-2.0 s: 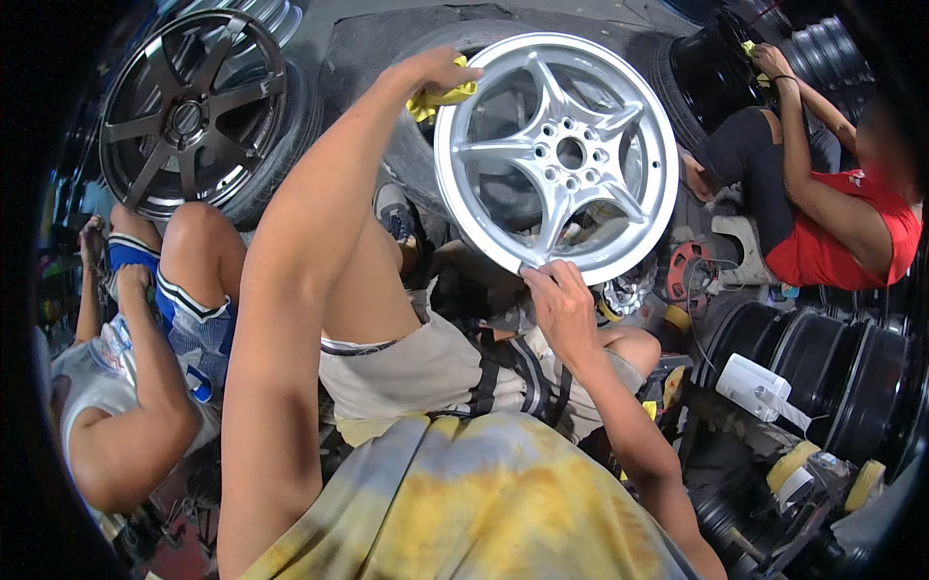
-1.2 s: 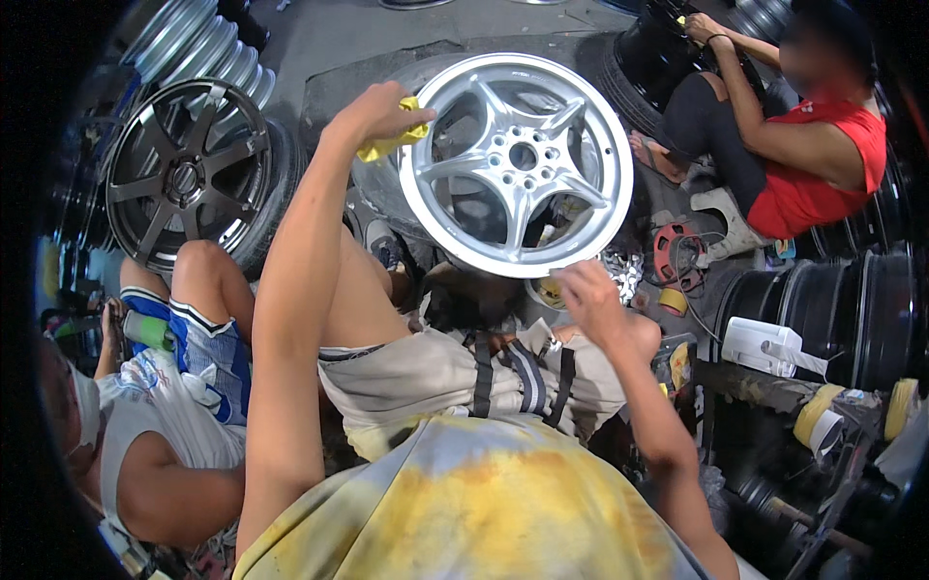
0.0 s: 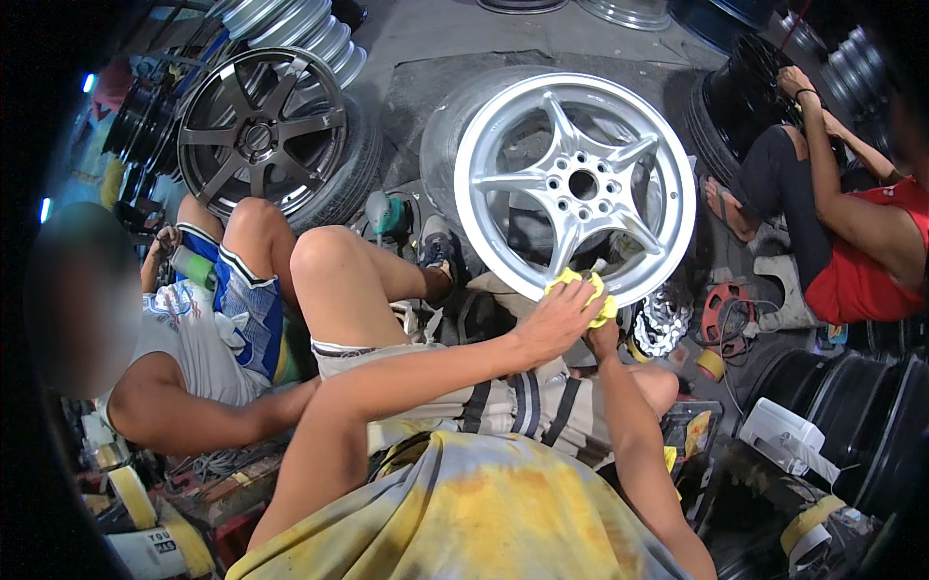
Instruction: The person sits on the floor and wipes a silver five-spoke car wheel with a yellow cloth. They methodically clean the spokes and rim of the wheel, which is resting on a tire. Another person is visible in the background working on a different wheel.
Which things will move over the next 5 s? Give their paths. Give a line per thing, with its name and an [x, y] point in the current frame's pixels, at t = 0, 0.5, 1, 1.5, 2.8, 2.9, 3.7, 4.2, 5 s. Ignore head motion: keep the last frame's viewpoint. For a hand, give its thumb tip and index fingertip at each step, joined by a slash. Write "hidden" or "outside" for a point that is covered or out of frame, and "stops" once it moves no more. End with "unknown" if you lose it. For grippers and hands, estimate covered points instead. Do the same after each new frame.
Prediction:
yellow cloth: [584, 296] [520, 171] [523, 161] [522, 162] [616, 326] [617, 325] [554, 85] [519, 62] [546, 63]
small dark sandpaper piece: hidden [608, 321] [590, 341] [586, 342] hidden hidden hidden hidden [624, 286]
left hand: [579, 320]/[601, 291] [528, 168]/[542, 153] [558, 173]/[524, 150] [546, 180]/[519, 153] [613, 341]/[610, 317] [619, 332]/[612, 313] [565, 36]/[566, 74] [525, 28]/[523, 50] [552, 53]/[546, 70]
right hand: [590, 315]/[588, 319] [600, 326]/[607, 318] [585, 344]/[588, 336] [585, 341]/[589, 337] [629, 341]/[617, 314] [631, 337]/[618, 311] [606, 312]/[607, 299] [630, 310]/[627, 302] [636, 290]/[640, 285]

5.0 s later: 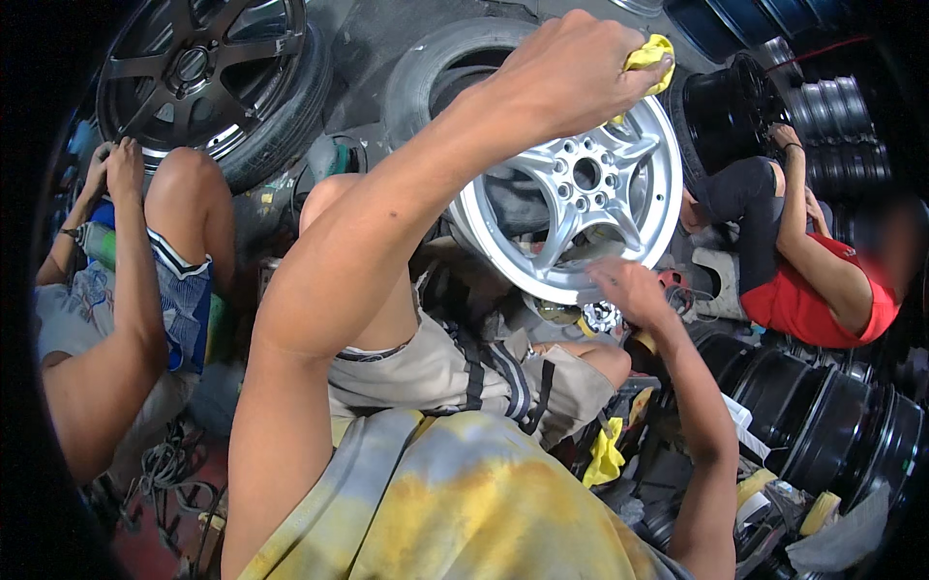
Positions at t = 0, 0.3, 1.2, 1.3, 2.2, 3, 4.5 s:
yellow cloth: [644, 65] [629, 67] [654, 91] [661, 99] [652, 105] [654, 137] [653, 135]
small dark sandpaper piece: [592, 270] [559, 272] [562, 270] [550, 273] [624, 279] [599, 291] [552, 284]
left hand: [666, 64]/[633, 67] [648, 68]/[609, 65] [668, 99]/[628, 93] [675, 107]/[636, 99] [667, 114]/[625, 105] [672, 141]/[638, 125] [663, 146]/[631, 126]
right hand: [606, 276]/[606, 271] [568, 280]/[561, 274] [574, 283]/[570, 280] [556, 285]/[551, 281] [620, 290]/[617, 281] [588, 306]/[601, 288] [563, 304]/[562, 290]

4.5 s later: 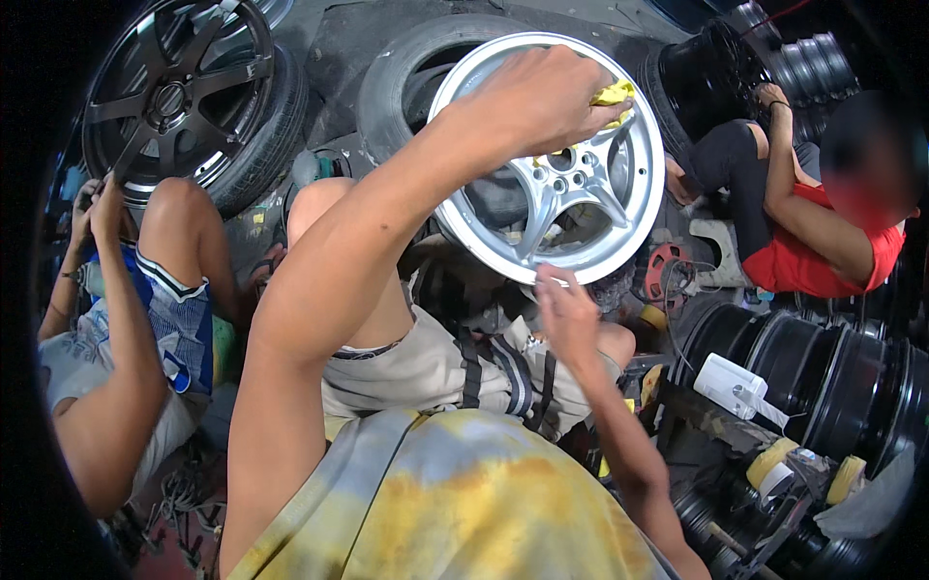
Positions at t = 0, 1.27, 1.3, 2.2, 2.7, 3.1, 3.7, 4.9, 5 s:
yellow cloth: [613, 101] [593, 70] [601, 76] [516, 256] [534, 279] [561, 299] [614, 257] [491, 280] [509, 306]
small dark sandpaper piece: [541, 270] [480, 233] [472, 222] [539, 247] [575, 254] [611, 233] [648, 264] [589, 342] [592, 340]
left hand: [624, 109]/[590, 96] [609, 74]/[573, 72] [615, 82]/[577, 78] [487, 258]/[485, 249] [511, 280]/[521, 263] [547, 307]/[559, 281] [608, 264]/[610, 242] [496, 311]/[532, 282] [496, 317]/[522, 285]
right hand: [554, 289]/[552, 274] [492, 239]/[481, 223] [490, 239]/[478, 223] [547, 266]/[547, 263] [580, 272]/[573, 261] [617, 257]/[610, 246] [659, 275]/[651, 269] [590, 344]/[586, 335] [591, 339]/[587, 330]

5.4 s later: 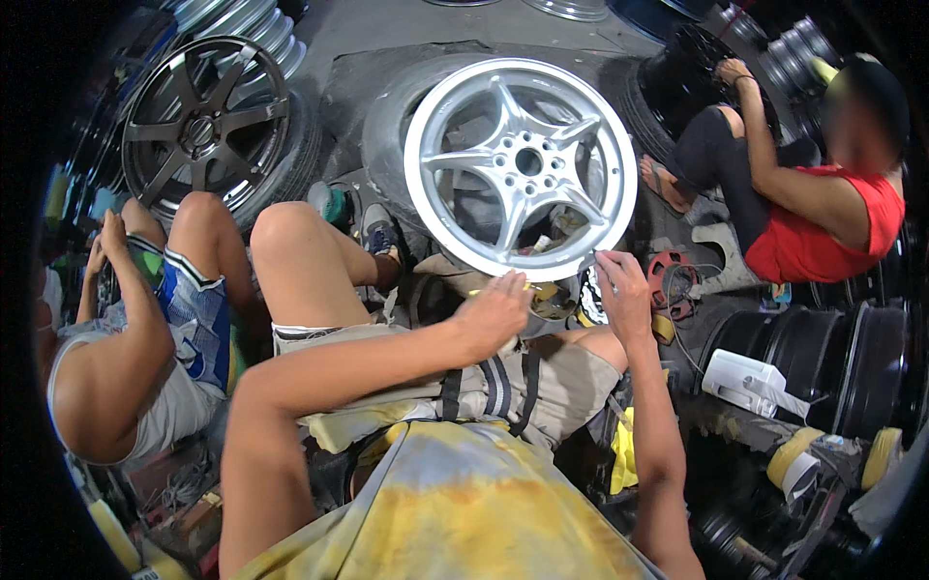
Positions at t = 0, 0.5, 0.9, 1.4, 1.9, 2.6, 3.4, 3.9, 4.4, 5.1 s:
yellow cloth: [508, 302] [443, 128] [387, 108] [388, 108] [385, 144] [441, 134] [499, 268] [538, 264] [539, 267] [524, 277]
small dark sandpaper piece: [599, 257] [516, 264] [528, 258] [543, 245] [510, 269] [489, 259] [582, 254] [601, 233] [606, 231] [620, 297]
left hand: [501, 317]/[524, 287] [426, 130]/[446, 115] [421, 93]/[404, 92] [428, 90]/[401, 95] [433, 138]/[407, 139] [467, 134]/[453, 110] [514, 301]/[516, 295] [528, 285]/[532, 266] [543, 281]/[547, 266] [518, 302]/[530, 276]
right hand: [602, 271]/[601, 256] [520, 274]/[517, 266] [529, 269]/[530, 265] [538, 253]/[538, 251] [518, 280]/[516, 273] [497, 263]/[496, 261] [591, 259]/[588, 254] [610, 251]/[610, 244] [607, 246]/[609, 244] [627, 303]/[624, 294]

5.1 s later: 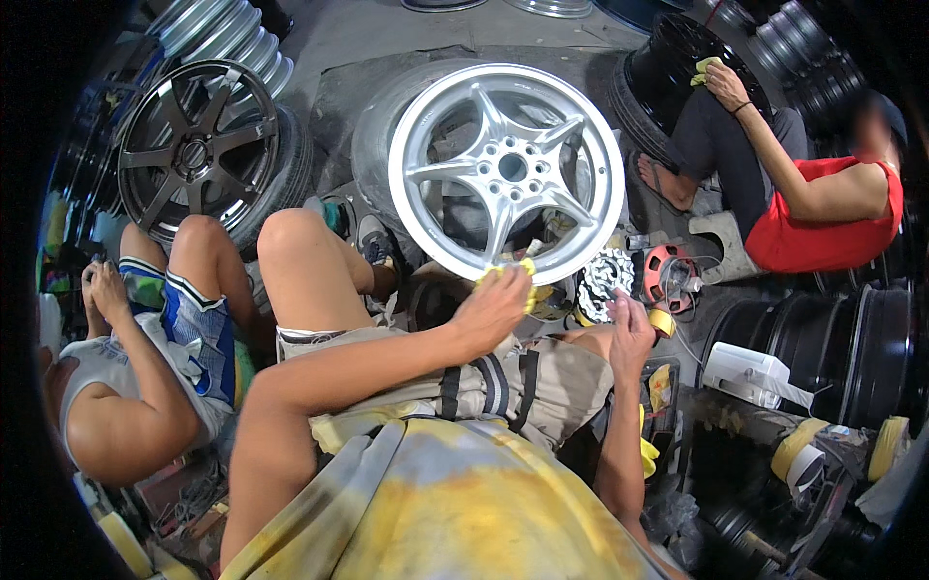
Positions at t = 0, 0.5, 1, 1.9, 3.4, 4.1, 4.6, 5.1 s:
yellow cloth: [517, 281] [414, 231] [377, 142] [344, 141] [348, 139] [359, 140] [354, 138] [367, 139]
small dark sandpaper piece: [615, 296] [515, 287] [521, 281] [556, 275] [499, 269] [489, 269] [500, 276] [501, 277]
left hand: [512, 306]/[523, 280] [404, 231]/[418, 221] [364, 121]/[370, 113] [343, 116]/[354, 118] [353, 115]/[362, 118] [359, 114]/[368, 119] [355, 113]/[367, 112] [366, 108]/[375, 110]
right hand: [622, 302]/[619, 293] [523, 303]/[523, 285] [532, 294]/[527, 284] [537, 283]/[547, 272] [487, 274]/[503, 268] [473, 270]/[491, 267] stops

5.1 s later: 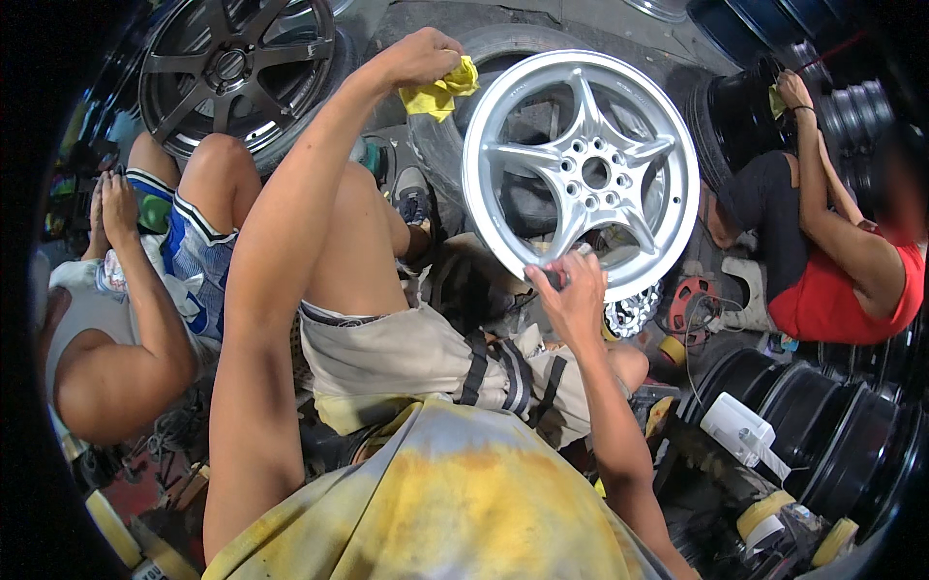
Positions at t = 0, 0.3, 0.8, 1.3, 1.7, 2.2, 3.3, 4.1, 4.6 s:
yellow cloth: [440, 88] [443, 87] [437, 78] [449, 88] [441, 86] [481, 105] [545, 52] [442, 156] [532, 47]
small dark sandpaper piece: [552, 278] [553, 277] [547, 272] [505, 212] [499, 188] [578, 292] [619, 338] [691, 237] [647, 288]
left hand: [449, 54]/[456, 59] [452, 56]/[461, 61] [449, 52]/[456, 58] [460, 56]/[466, 57] [451, 60]/[457, 59] [470, 110]/[480, 83] [515, 65]/[535, 49] [489, 131]/[455, 136] [557, 44]/[530, 30]
right hand: [530, 268]/[548, 272] [531, 269]/[550, 273] [527, 268]/[545, 269] [490, 223]/[506, 218] [485, 190]/[502, 187] [562, 289]/[576, 288] [617, 340]/[621, 326] [678, 231]/[674, 236] [636, 295]/[637, 284]

